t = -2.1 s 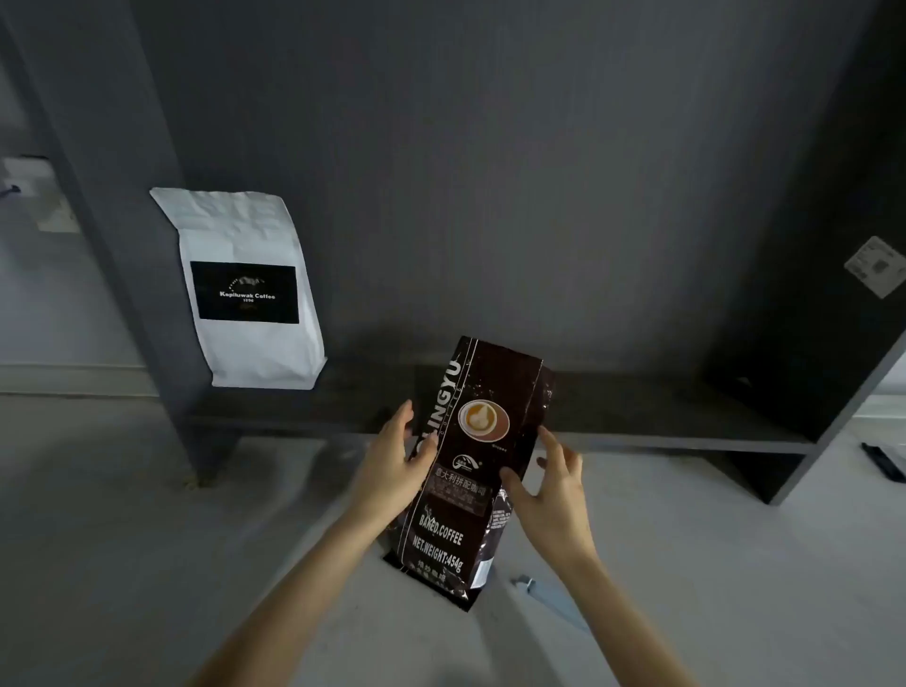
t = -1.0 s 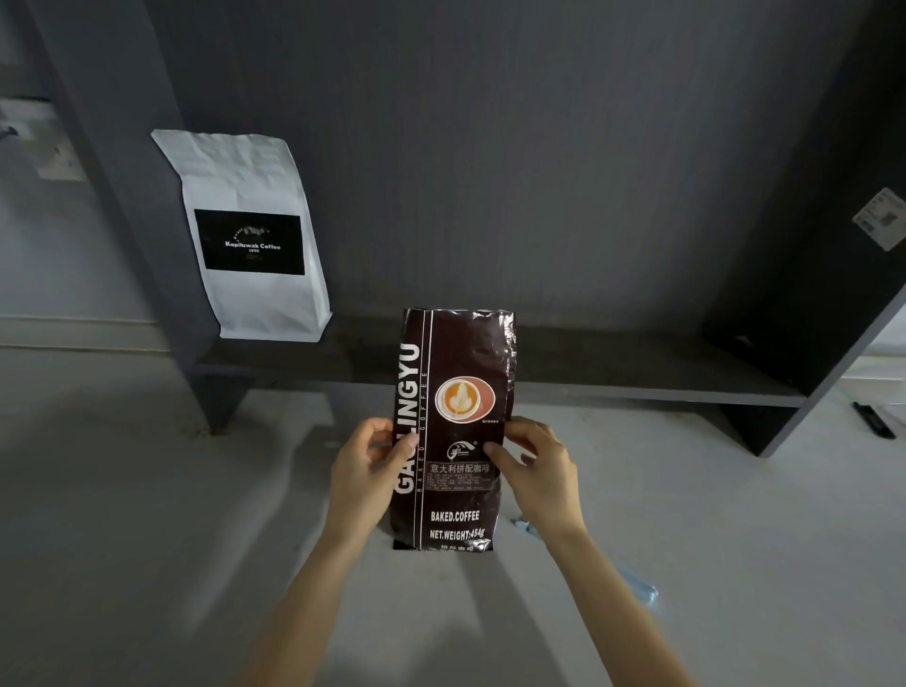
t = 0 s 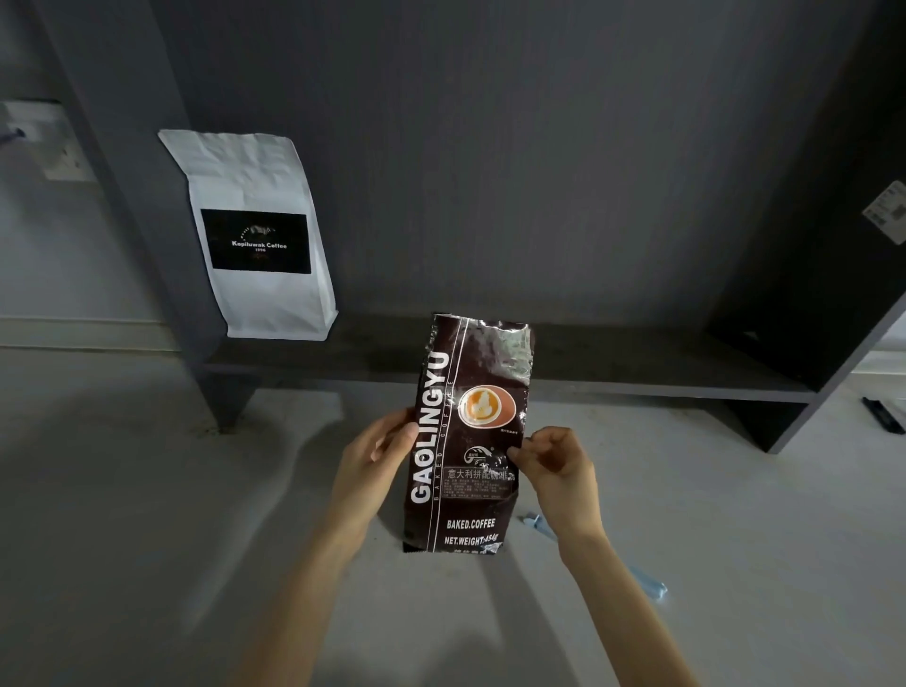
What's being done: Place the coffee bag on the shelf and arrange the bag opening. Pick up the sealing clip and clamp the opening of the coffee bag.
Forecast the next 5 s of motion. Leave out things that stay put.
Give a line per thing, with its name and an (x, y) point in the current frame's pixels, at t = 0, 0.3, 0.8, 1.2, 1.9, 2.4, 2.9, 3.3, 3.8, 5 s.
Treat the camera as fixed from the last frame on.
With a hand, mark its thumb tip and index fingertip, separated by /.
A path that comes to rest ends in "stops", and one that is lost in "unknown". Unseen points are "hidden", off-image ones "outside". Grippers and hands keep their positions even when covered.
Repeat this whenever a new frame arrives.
dark brown coffee bag: (467, 433) (466, 441) (471, 453) (467, 484) (466, 480) stops
light blue sealing clip: (599, 558) (599, 558) (599, 558) (599, 558) (599, 558) (599, 558) (599, 558) (599, 558) (604, 550) (554, 453)
left hand: (416, 425)/(424, 412) (415, 430)/(419, 429) (424, 424)/(431, 417) (408, 434)/(435, 422) (426, 434)/(441, 400) (425, 440)/(436, 423) stops
right hand: (508, 452)/(525, 442) (511, 431)/(514, 420) (527, 425)/(526, 415) (541, 438)/(523, 420) (522, 441)/(522, 398) (515, 445)/(512, 436) (515, 446)/(515, 428) (543, 455)/(531, 441) (553, 529)/(548, 513) (503, 420)/(501, 399)

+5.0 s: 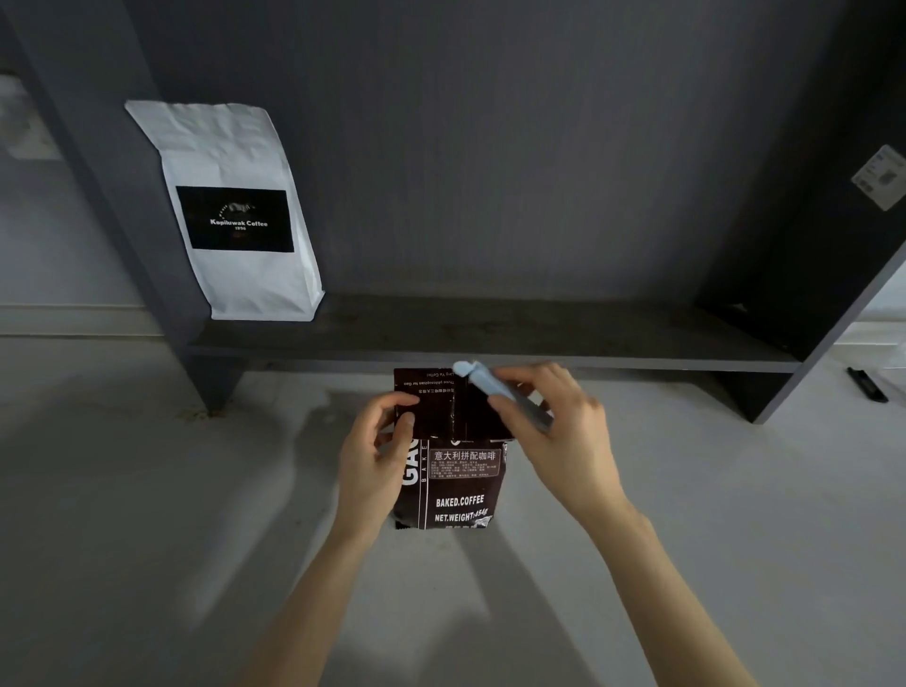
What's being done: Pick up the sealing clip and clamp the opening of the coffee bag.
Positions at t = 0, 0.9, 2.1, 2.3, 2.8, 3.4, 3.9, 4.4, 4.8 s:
light blue sealing clip: (512, 398) (458, 435) (460, 439) (450, 435) (456, 449) (479, 404) (456, 401) (441, 386) (439, 391)
left hand: (413, 415)/(421, 403) (412, 403)/(424, 392) (405, 393)/(419, 394) (396, 393)/(411, 389) (389, 392)/(402, 389) (395, 402)/(403, 390) (403, 420)/(398, 392) (407, 418)/(401, 397) (405, 420)/(398, 403)
right hand: (489, 393)/(487, 372) (461, 430)/(456, 412) (470, 437)/(461, 417) (459, 438)/(453, 420) (488, 482)/(485, 477) (542, 422)/(539, 411) (515, 391)/(510, 366) (507, 388)/(505, 368) (504, 395)/(504, 374)

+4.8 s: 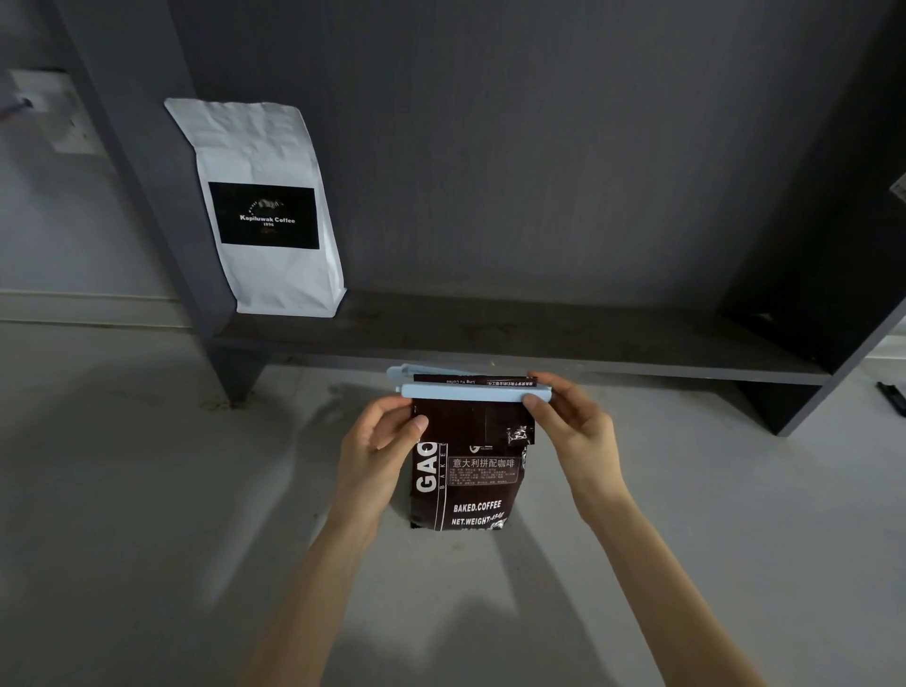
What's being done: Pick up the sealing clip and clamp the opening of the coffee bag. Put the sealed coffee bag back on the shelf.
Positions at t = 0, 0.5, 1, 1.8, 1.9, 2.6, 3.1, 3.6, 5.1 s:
dark brown coffee bag: (470, 452) (470, 452) (471, 452) (475, 457) (473, 458) (467, 445) (465, 440) (461, 393) (383, 244)
light blue sealing clip: (471, 390) (472, 394) (469, 395) (472, 402) (472, 402) (465, 383) (461, 374) (458, 315) (381, 174)
left hand: (425, 418)/(419, 401) (425, 417)/(415, 395) (419, 395)/(424, 385) (419, 395)/(422, 402) (420, 395)/(421, 403) (423, 444)/(418, 405) (433, 478)/(426, 451) (425, 419)/(418, 395) (337, 260)/(324, 236)
right hand: (525, 396)/(525, 375) (524, 396)/(524, 377) (526, 398)/(528, 383) (530, 405)/(530, 391) (529, 405)/(531, 392) (512, 446)/(517, 411) (506, 473)/(505, 435) (502, 410)/(496, 381) (420, 280)/(451, 223)

